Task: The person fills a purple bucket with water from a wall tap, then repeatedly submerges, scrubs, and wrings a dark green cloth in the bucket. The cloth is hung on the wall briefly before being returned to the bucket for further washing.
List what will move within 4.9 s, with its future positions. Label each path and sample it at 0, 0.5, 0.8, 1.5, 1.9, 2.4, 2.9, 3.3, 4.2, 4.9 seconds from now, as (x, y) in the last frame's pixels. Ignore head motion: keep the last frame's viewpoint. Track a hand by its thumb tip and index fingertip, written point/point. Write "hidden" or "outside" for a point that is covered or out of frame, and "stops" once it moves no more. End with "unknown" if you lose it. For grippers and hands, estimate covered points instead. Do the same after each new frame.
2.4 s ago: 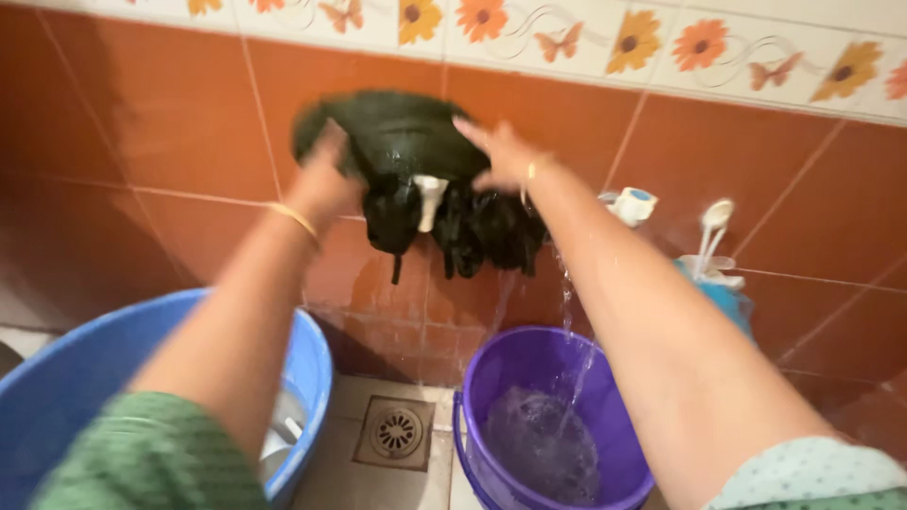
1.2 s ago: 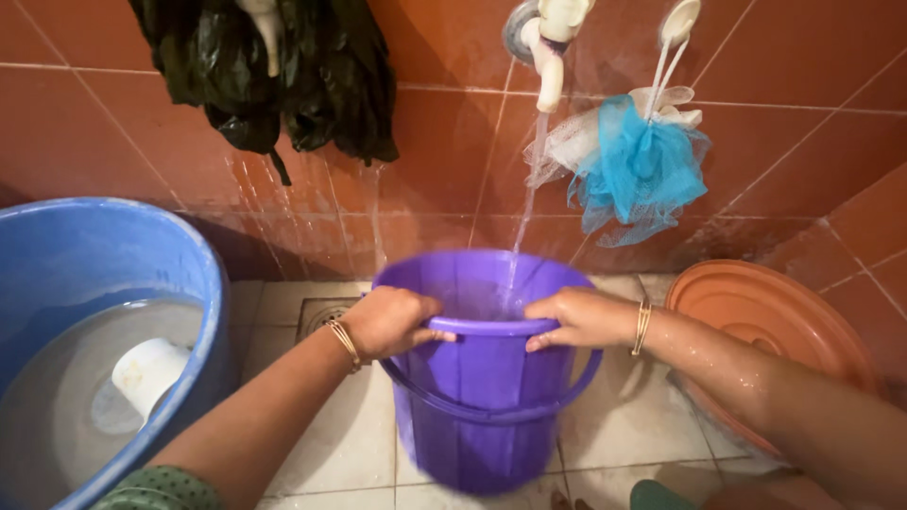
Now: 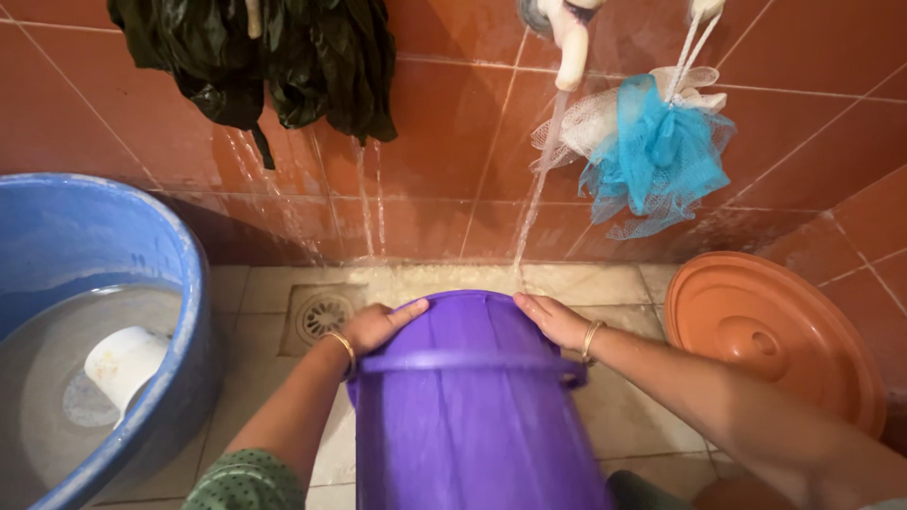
purple plastic bucket: (468, 404) (481, 370) (500, 305) (505, 298) (504, 313) stops
left hand: (424, 308)/(404, 337) (437, 344)/(398, 316) (469, 392)/(457, 355) (512, 359)/(469, 337) (451, 353)/(443, 326) (493, 352)/(461, 337) (480, 351)/(461, 344) (474, 344)/(458, 339) (470, 337)/(453, 328) (466, 334)/(449, 327)
right hand: (517, 299)/(512, 315) (561, 335)/(574, 322) (590, 223)/(609, 204) outside outside outside outside outside (583, 31)/outside (582, 36)/outside

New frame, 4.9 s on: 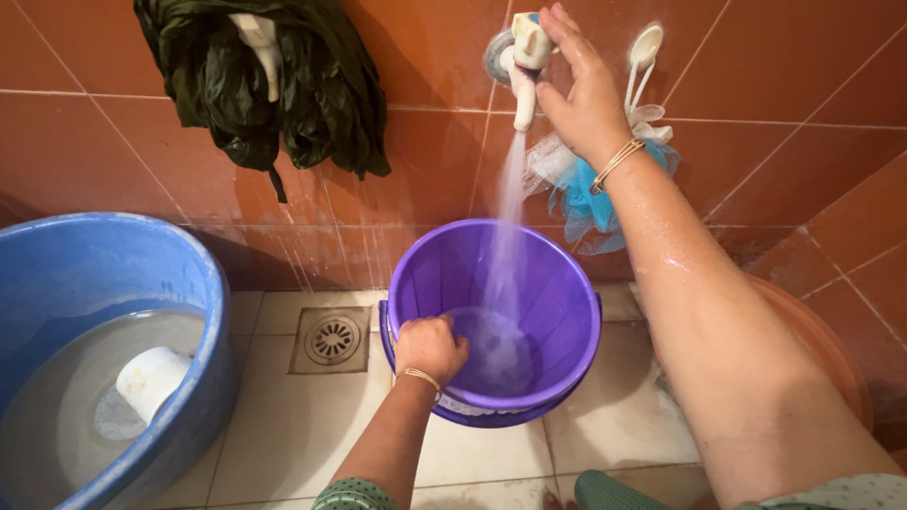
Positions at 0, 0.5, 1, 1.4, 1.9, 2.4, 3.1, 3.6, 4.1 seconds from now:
purple plastic bucket: (493, 322) (495, 321) (494, 322) (493, 322) (493, 322) (495, 322) (492, 324) (498, 308) (474, 304)
large dark green cloth: (281, 68) (281, 68) (281, 68) (281, 68) (281, 68) (281, 68) (281, 68) (281, 68) (243, 29)
right hand: (543, 87)/(543, 16) (544, 88)/(543, 15) (544, 88)/(544, 15) (544, 89)/(542, 15) (543, 87)/(543, 15) (546, 87)/(546, 15) (543, 84)/(544, 18) outside (198, 16)/outside

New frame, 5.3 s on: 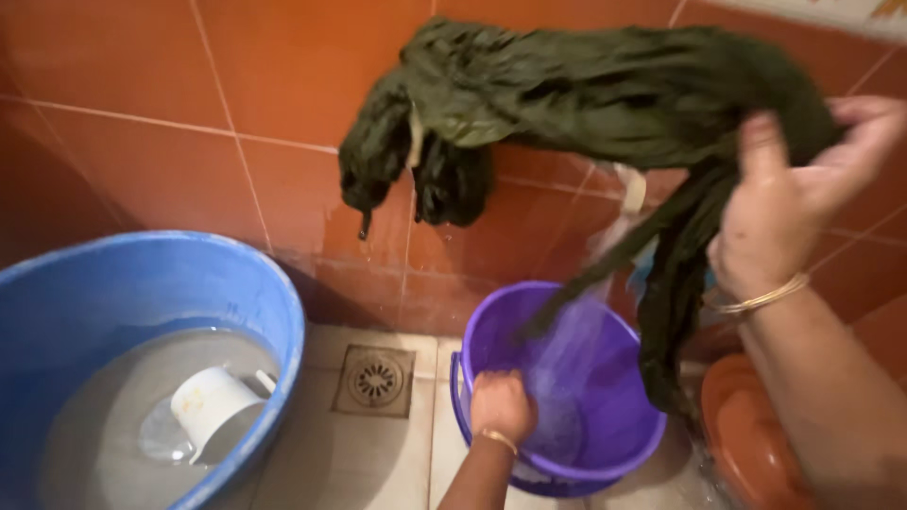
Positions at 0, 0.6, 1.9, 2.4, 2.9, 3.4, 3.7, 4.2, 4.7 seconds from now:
large dark green cloth: (666, 113) (569, 393) (530, 396) (600, 384) (529, 410) (530, 404) (546, 418) (622, 353) (527, 404)
left hand: (526, 396)/(519, 390) (536, 400)/(530, 372) (532, 403)/(530, 401) (528, 402)/(531, 400) (536, 401)/(533, 402) (530, 402)/(531, 395) stops
right hand: (749, 141)/(822, 118) (601, 373)/(620, 358) (531, 428)/(531, 426) (673, 334)/(661, 344) (527, 442)/(515, 436) (523, 436)/(512, 423) (560, 413)/(547, 392) (687, 314)/(673, 292) (510, 458)/(497, 439)

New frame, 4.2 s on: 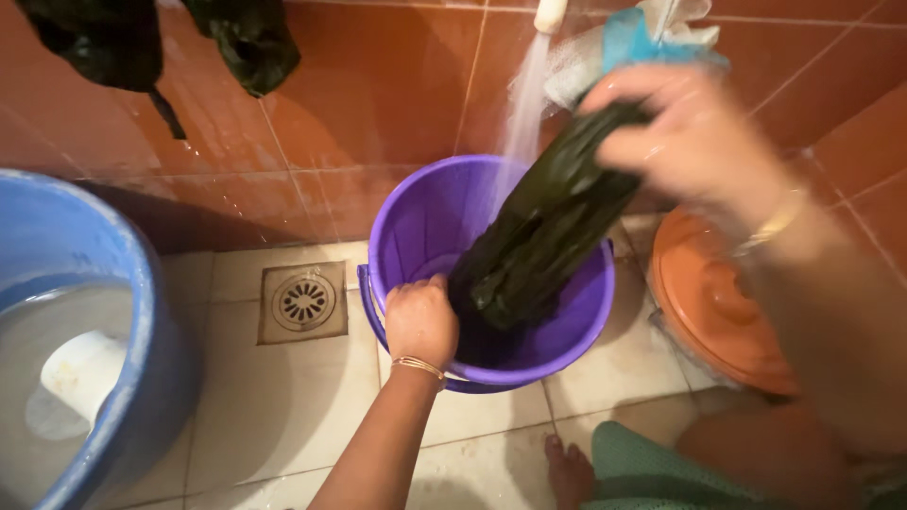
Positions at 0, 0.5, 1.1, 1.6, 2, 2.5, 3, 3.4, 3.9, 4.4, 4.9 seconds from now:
large dark green cloth: (546, 227) (471, 294) (483, 315) (520, 274) (486, 311) (479, 300) (527, 246) (515, 264) (481, 287) (494, 292) (637, 138)
left hand: (437, 298)/(442, 295) (442, 299)/(446, 295) (443, 302)/(447, 297) (438, 298)/(446, 293) (441, 304)/(446, 297) (442, 303)/(448, 295) (439, 299)/(443, 287) (444, 302)/(448, 297) (444, 302)/(447, 299) (446, 294)/(438, 250) (441, 294)/(439, 258)
right hand: (607, 160)/(587, 132) (457, 354)/(443, 339) (469, 333)/(473, 307) (527, 219)/(554, 216) (467, 304)/(469, 295) (455, 317)/(462, 314) (586, 177)/(577, 161) (549, 218)/(542, 209) (458, 350)/(448, 332) (464, 310)/(462, 301) outside

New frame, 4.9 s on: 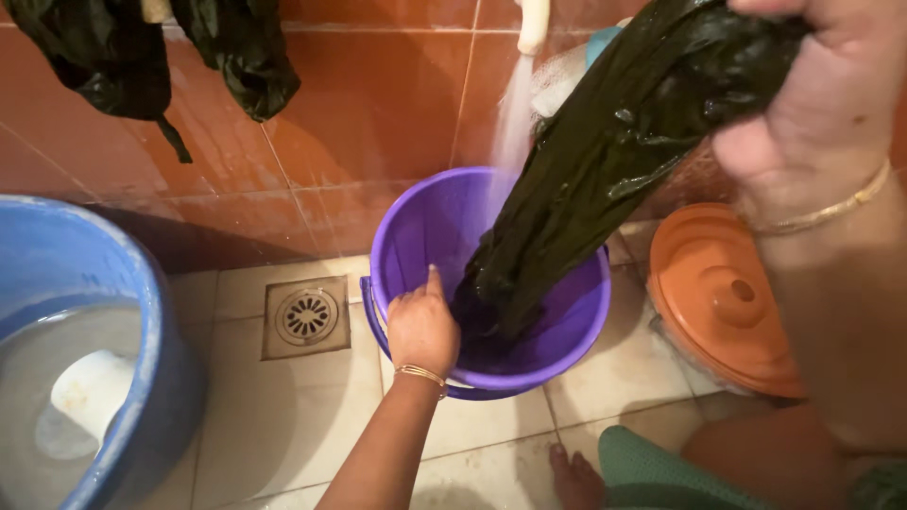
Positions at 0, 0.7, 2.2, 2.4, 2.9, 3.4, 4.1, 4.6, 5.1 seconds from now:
large dark green cloth: (609, 156) (474, 321) (466, 342) (456, 281) (491, 66) outside (241, 29) (222, 67) (222, 67)
dark green cloth with strap: (142, 54) (142, 54) (142, 54) (142, 54) (142, 54) outside (449, 261) (491, 287) (479, 317)
left hand: (433, 307)/(431, 272) (438, 314)/(442, 306) (460, 305)/(456, 298) (473, 239)/(470, 225) outside outside (431, 251)/(412, 196) (473, 276)/(464, 214) (420, 299)/(421, 289)
right hand: (716, 15)/(722, 3) (466, 335)/(455, 336) (523, 356)/(514, 329) (495, 350)/(510, 267) (513, 42)/outside outside outside (511, 238)/(510, 235) (433, 345)/(426, 321)

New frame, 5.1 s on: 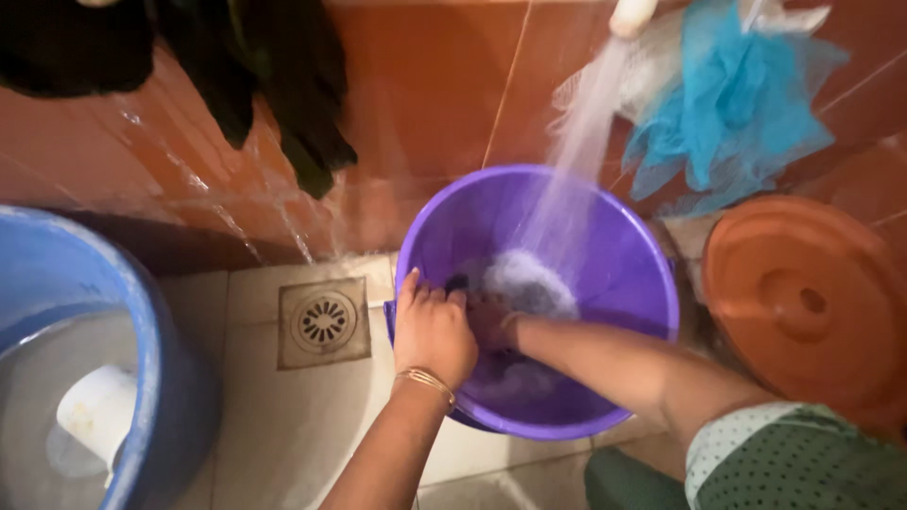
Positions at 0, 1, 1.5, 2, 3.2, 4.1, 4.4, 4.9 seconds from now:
purple plastic bucket: (536, 302) (536, 307) (536, 311) (539, 304) (510, 301) (540, 301) stops
dark green cloth with strap: (513, 319) (504, 337) (576, 250) (510, 355) (514, 340) (511, 324) (515, 336) (527, 294)
left hand: (457, 319)/(457, 306) (457, 308)/(460, 308) (449, 310)/(453, 312) (455, 314)/(457, 311) (504, 327)/(499, 297) (458, 318)/(454, 294) (454, 310)/(457, 298) (452, 307)/(457, 301)
right hand: (465, 353)/(457, 325) (498, 348)/(482, 348) (648, 180)/(628, 161) (478, 343)/(470, 335) (575, 350)/(550, 320) (504, 359)/(493, 345) (519, 338)/(505, 319) (591, 274)/(536, 216)

